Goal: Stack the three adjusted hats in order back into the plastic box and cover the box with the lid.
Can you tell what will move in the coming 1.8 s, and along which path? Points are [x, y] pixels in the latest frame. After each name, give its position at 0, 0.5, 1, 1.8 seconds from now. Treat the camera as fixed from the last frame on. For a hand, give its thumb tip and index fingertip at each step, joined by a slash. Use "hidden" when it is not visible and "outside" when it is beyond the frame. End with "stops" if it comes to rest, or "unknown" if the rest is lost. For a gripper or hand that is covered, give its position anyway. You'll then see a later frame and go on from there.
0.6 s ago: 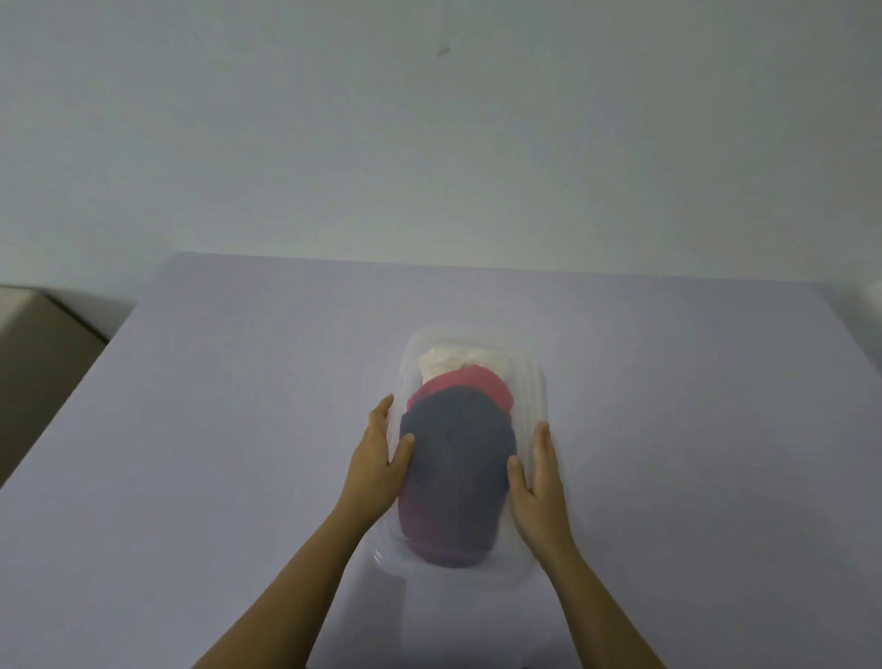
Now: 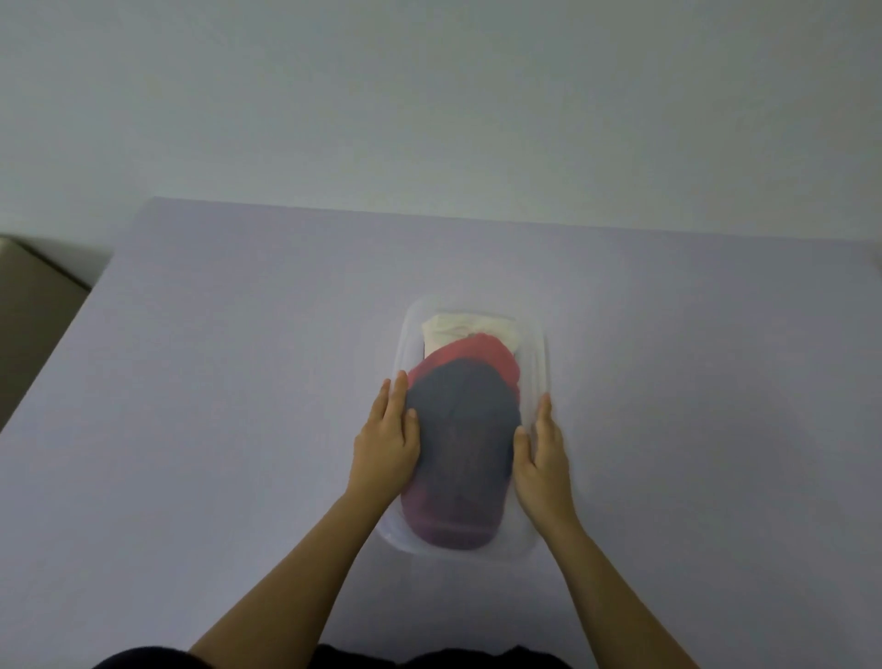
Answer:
clear plastic lid: [466, 421] [465, 422] [496, 316] [502, 264]
clear plastic box with stacked hats: [463, 435] [462, 435] [493, 334] [498, 282]
left hand: [411, 406]/[401, 370] [408, 405]/[403, 368] [448, 291]/[440, 264] [461, 221]/[447, 193]
right hand: [518, 427]/[545, 393] [520, 426]/[545, 393] [549, 305]/[569, 282] [542, 235]/[565, 216]

